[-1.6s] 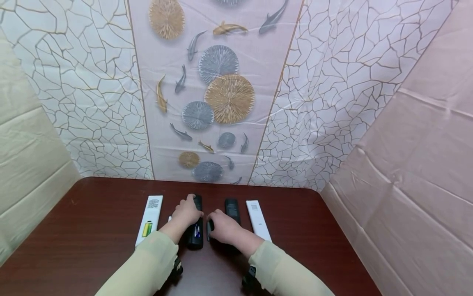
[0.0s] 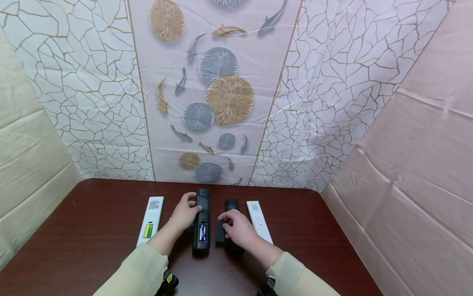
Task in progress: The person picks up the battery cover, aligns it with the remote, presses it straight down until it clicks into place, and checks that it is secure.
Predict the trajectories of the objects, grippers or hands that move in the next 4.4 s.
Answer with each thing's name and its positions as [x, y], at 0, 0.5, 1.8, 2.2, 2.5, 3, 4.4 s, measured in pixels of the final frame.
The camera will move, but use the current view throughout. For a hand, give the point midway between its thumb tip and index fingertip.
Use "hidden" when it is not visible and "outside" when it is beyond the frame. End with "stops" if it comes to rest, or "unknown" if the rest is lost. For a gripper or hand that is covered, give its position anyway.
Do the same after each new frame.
black battery cover: [221, 231] [220, 230] [207, 233] stops
right hand: [226, 221] [224, 220] [212, 223] [212, 222] [213, 221] [219, 209] [217, 211]

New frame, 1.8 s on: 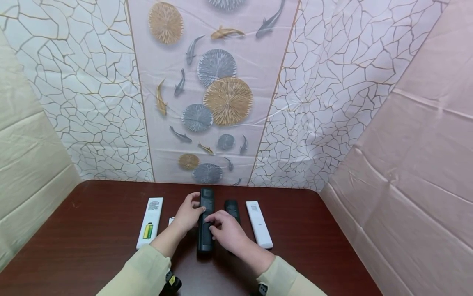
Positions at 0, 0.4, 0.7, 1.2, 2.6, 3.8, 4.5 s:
right hand: [212, 223] [211, 222] [212, 221] [219, 209] [216, 211] [227, 216] [228, 216]

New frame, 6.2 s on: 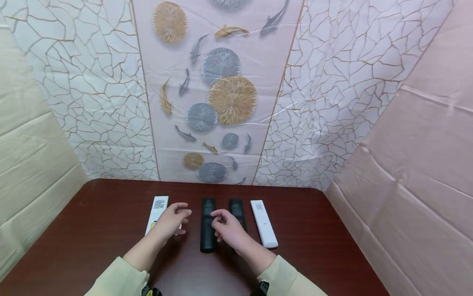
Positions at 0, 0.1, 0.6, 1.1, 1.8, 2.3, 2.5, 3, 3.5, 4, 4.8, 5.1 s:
white remote control: [156, 220] [156, 220] [156, 220] [157, 221] [157, 221] [157, 220] [158, 220] [158, 219] [165, 216] [175, 214] [180, 216] [181, 216]
white battery cover: [177, 223] [177, 223] [177, 223] [177, 223] [176, 224] [174, 224] [174, 223] [174, 226] [179, 221] [186, 221] [178, 226] [178, 227]
left hand: [194, 207] [193, 206] [179, 207] [165, 212] [165, 212] [164, 213] [163, 213] [161, 210] [166, 201] [177, 198] [183, 198] [183, 199]
right hand: [216, 217] [213, 219] [194, 224] [186, 218] [184, 225] [182, 225] [181, 223] [182, 219] [188, 212] [196, 212] [188, 215] [188, 216]

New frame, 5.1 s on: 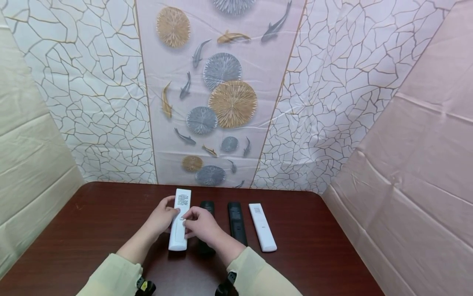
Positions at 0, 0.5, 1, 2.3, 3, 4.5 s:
left hand: [182, 202] [183, 203] [184, 203] [184, 200] [184, 200] [183, 213]
right hand: [188, 219] [189, 220] [193, 216] [194, 208] [194, 209] [216, 215]

